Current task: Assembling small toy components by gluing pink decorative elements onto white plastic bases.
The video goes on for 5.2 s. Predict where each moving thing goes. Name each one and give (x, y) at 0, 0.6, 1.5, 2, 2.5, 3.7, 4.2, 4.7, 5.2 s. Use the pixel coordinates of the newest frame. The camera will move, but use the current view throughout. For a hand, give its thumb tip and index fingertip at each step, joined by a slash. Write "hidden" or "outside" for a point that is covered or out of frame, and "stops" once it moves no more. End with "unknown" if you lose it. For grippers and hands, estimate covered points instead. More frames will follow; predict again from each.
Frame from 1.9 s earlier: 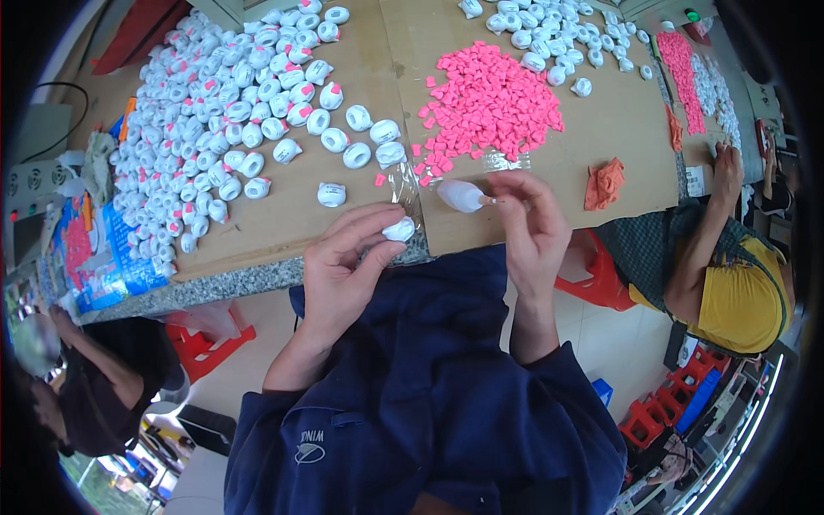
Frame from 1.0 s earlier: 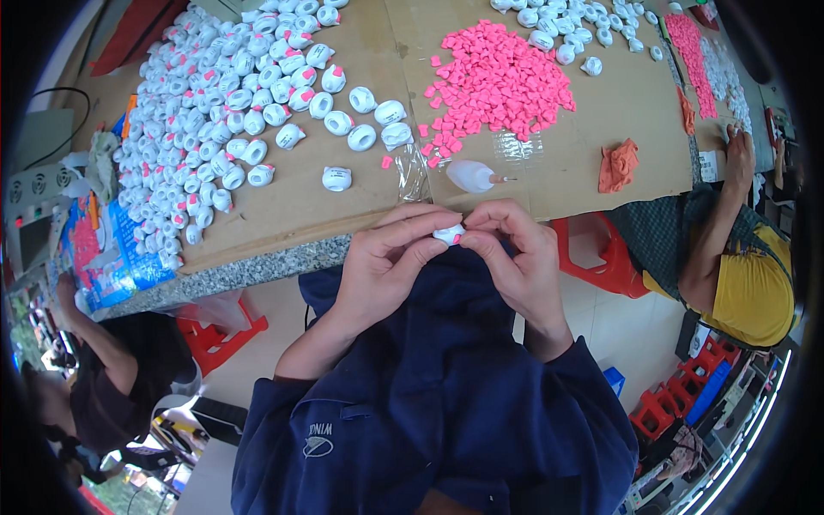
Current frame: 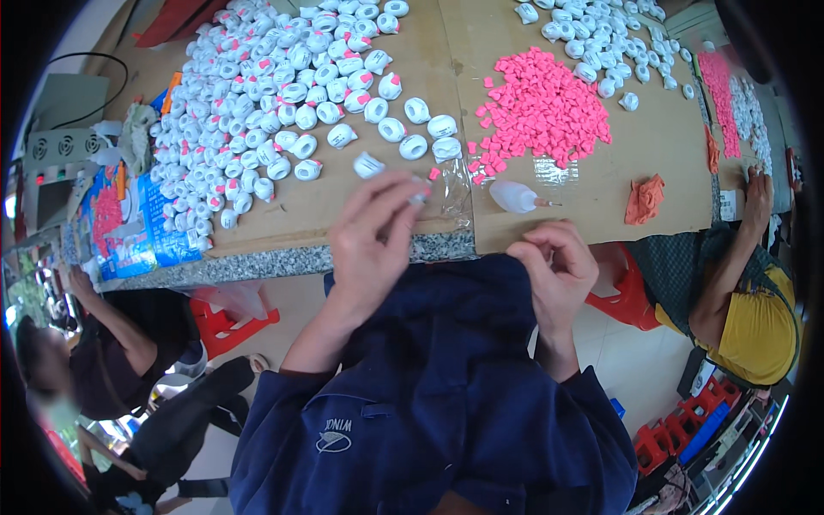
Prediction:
white plastic toy base: (368, 165) (330, 153) stops
white plastic toy base: (413, 147) (423, 181) (442, 207) (443, 209) (453, 224) (478, 251) (470, 243) (368, 132) (368, 132)
white plastic toy base: (447, 149) (447, 149) (447, 149) (447, 149) (447, 149) (447, 149) (447, 149) (444, 180) (440, 213)
translucent glue bottle: (514, 196) (552, 233) (540, 261) (558, 234) (517, 193) (517, 193) (517, 193) (517, 193) (555, 255)
left hand: (417, 207)/(421, 183) (409, 193)/(411, 157) (427, 216)/(434, 187) (427, 220)/(433, 190) (438, 234)/(445, 202) (473, 263)/(482, 236) (463, 251)/(472, 229) (442, 163)/(446, 138) (428, 218)/(437, 189)
right hand: (508, 248)/(524, 237) (533, 243)/(559, 203) (519, 271)/(531, 231) (532, 245)/(555, 207) (560, 190)/(572, 173) (493, 255)/(500, 247) (489, 253)/(500, 244) (516, 213)/(546, 179) (541, 266)/(559, 219)

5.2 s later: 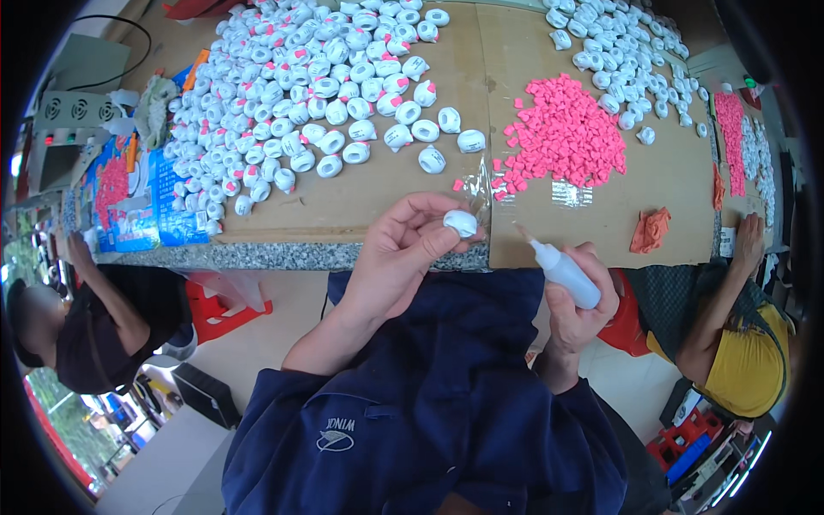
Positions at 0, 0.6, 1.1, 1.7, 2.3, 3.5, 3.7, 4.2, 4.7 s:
white plastic toy base: (460, 224) (459, 226) (457, 225) (460, 240) (472, 245) (485, 255) (480, 254) (477, 251) (494, 262)
small pink decorative piece: hidden hidden hidden hidden (580, 211) (520, 271) (549, 261) (557, 262) (511, 276)
translucent glue bottle: (565, 274) (542, 281) (560, 270) (536, 216) stops
left hand: (448, 228)/(459, 200) (447, 234)/(457, 205) (448, 236)/(456, 204) (456, 252)/(458, 221) (466, 256)/(472, 226) (478, 268)/(485, 239) (473, 265)/(481, 237) (469, 259)/(476, 232) (485, 274)/(493, 243)
right hand: (550, 284)/(570, 240) (524, 292)/(537, 258) (536, 285)/(552, 252) (565, 220)/(580, 202) (586, 216)/(588, 209) (531, 267)/(527, 259) (567, 263)/(551, 252) (571, 267)/(561, 248) (517, 281)/(521, 264)

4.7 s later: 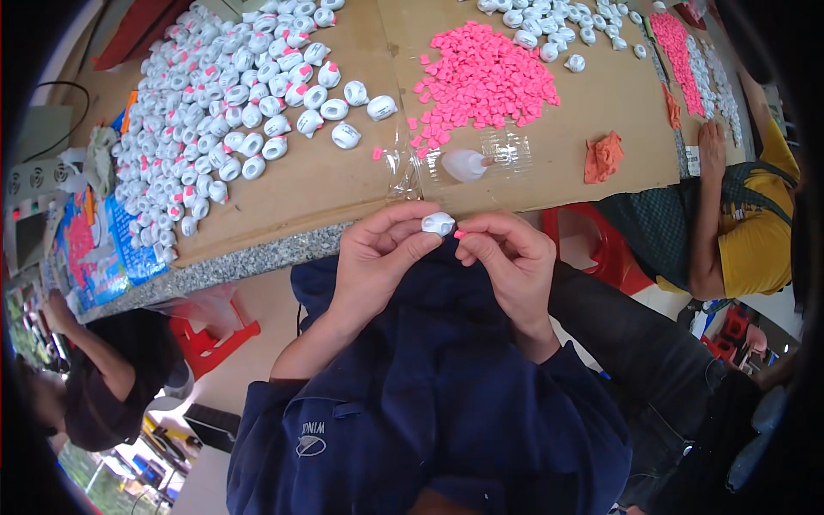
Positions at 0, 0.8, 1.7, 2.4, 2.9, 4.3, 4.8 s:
white plastic toy base: (438, 224) (449, 238) (447, 240) (434, 231) (437, 236) (385, 231) (395, 229)
small pink decorative piece: (458, 234) hidden (456, 243) (443, 231) hidden hidden (402, 229)
orange cloth rag: (603, 157) (603, 157) (603, 157) (589, 165) (461, 239) (595, 158) (595, 158)
left hand: (430, 238)/(433, 205) (444, 249)/(450, 226) (437, 251)/(440, 222) (423, 239)/(433, 210) (439, 248)/(444, 217) (381, 233)/(389, 212) (392, 238)/(392, 202)
right hand: (466, 238)/(466, 220) (462, 241)/(468, 233) (488, 232)/(485, 215) (598, 163)/(601, 149) (470, 227)/(468, 220) (617, 153)/(627, 141) (470, 223)/(467, 209)

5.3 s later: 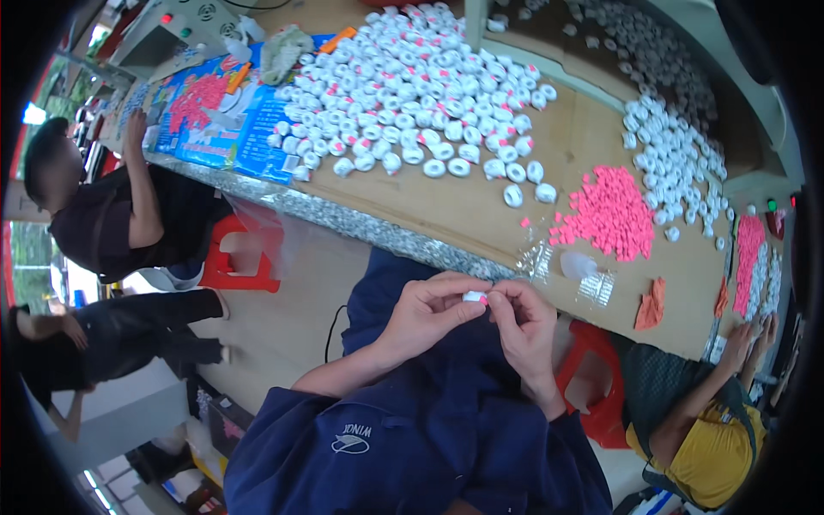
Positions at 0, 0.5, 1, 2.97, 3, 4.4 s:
white plastic toy base: (475, 297) (381, 241) (347, 231) (467, 269) (476, 272) (487, 309)
small pink decorative piece: (483, 300) hidden hidden (470, 271) (479, 274) (493, 312)
left hand: (478, 306)/(487, 284) (383, 246)/(388, 233) (349, 232)/(358, 221) (462, 273)/(475, 255) (469, 276)/(482, 257) (484, 311)/(492, 294)
right hand: (493, 297)/(493, 294) (346, 82)/(359, 88) (309, 22)/(322, 19) (516, 299)/(521, 278) (520, 300)/(524, 280) (518, 306)/(519, 291)

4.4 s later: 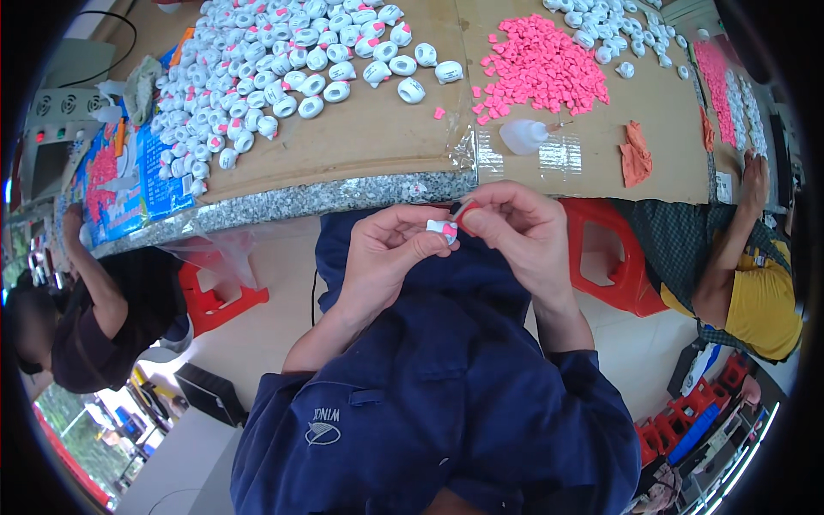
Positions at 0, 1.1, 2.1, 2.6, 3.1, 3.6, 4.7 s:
white plastic toy base: (442, 232) (437, 243) (423, 234) (416, 229) (414, 229) (410, 222) hidden
small pink decorative piece: (449, 233) (444, 246) (430, 237) (424, 230) (420, 225) (416, 220) hidden
small red scraper blade: (465, 212) (465, 210) (438, 220) (434, 217) (430, 215) (456, 211) (452, 201)
left hand: (437, 237)/(441, 213) (436, 242)/(439, 219) (422, 238)/(427, 218) (413, 234)/(417, 213) (412, 235)/(416, 212) (401, 225)/(408, 204) (331, 94)/(312, 65)
right hand: (473, 216)/(467, 197) (467, 203)/(463, 193) (444, 224)/(439, 211) (443, 227)/(439, 213) (434, 222)/(430, 211) (455, 211)/(449, 192) (449, 198)/(440, 177)

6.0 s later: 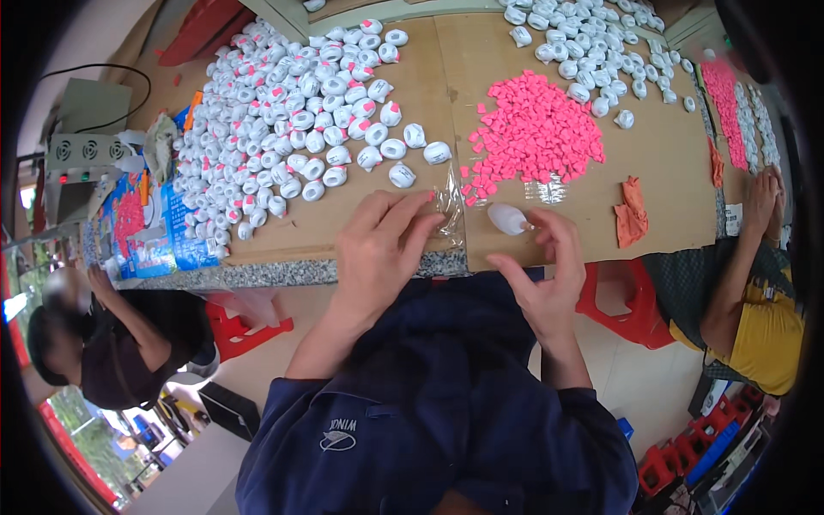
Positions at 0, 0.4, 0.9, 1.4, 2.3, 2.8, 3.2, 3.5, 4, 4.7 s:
white plastic toy base: (436, 152) (436, 152) (436, 152) (445, 152) (416, 228) stops
translucent glue bottle: (509, 219) (509, 219) (512, 224) (508, 223) (514, 267) (500, 269) (505, 271) stops
left hand: (430, 216)/(423, 197) (409, 185)/(394, 164) (413, 189)/(406, 160) (438, 168)/(442, 137) (414, 244)/(418, 212) unknown
right hand: (500, 255)/(537, 215) (494, 232)/(521, 200) (498, 227)/(517, 208) (498, 228)/(512, 208) (495, 277)/(513, 236) (484, 276)/(496, 241) (485, 278)/(497, 242) (484, 280)/(496, 243) (483, 276)/(495, 240) (492, 273)/(501, 240)

